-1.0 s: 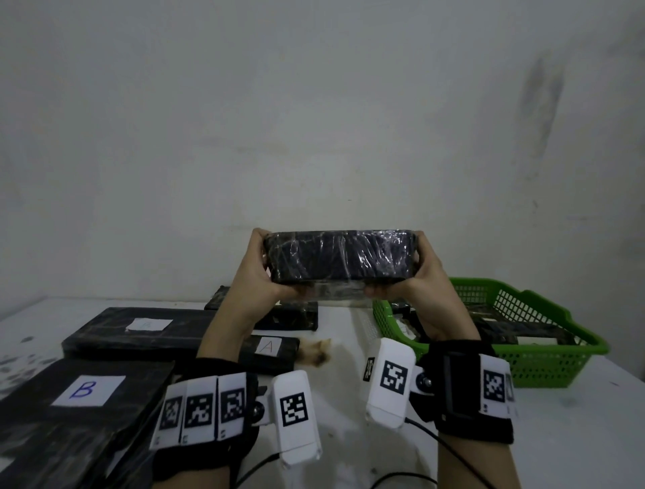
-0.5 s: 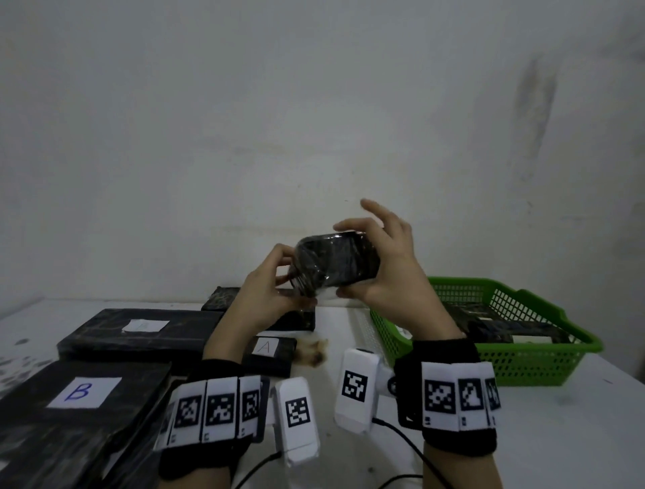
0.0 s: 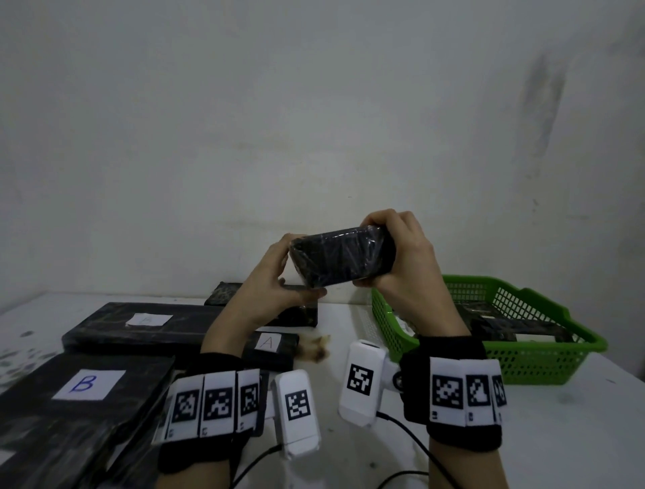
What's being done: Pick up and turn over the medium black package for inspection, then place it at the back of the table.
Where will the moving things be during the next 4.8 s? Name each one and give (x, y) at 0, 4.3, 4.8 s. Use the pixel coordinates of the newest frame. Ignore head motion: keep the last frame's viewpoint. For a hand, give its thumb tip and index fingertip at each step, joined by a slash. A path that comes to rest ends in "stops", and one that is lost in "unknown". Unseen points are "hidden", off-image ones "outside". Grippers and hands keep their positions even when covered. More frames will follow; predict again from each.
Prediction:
medium black plastic-wrapped package: (341, 255) (341, 326) (341, 326)
flat black package with white label: (136, 454) (173, 446) (244, 424)
right hand: (355, 277)/(361, 228) outside/(184, 418) outside/(154, 410)

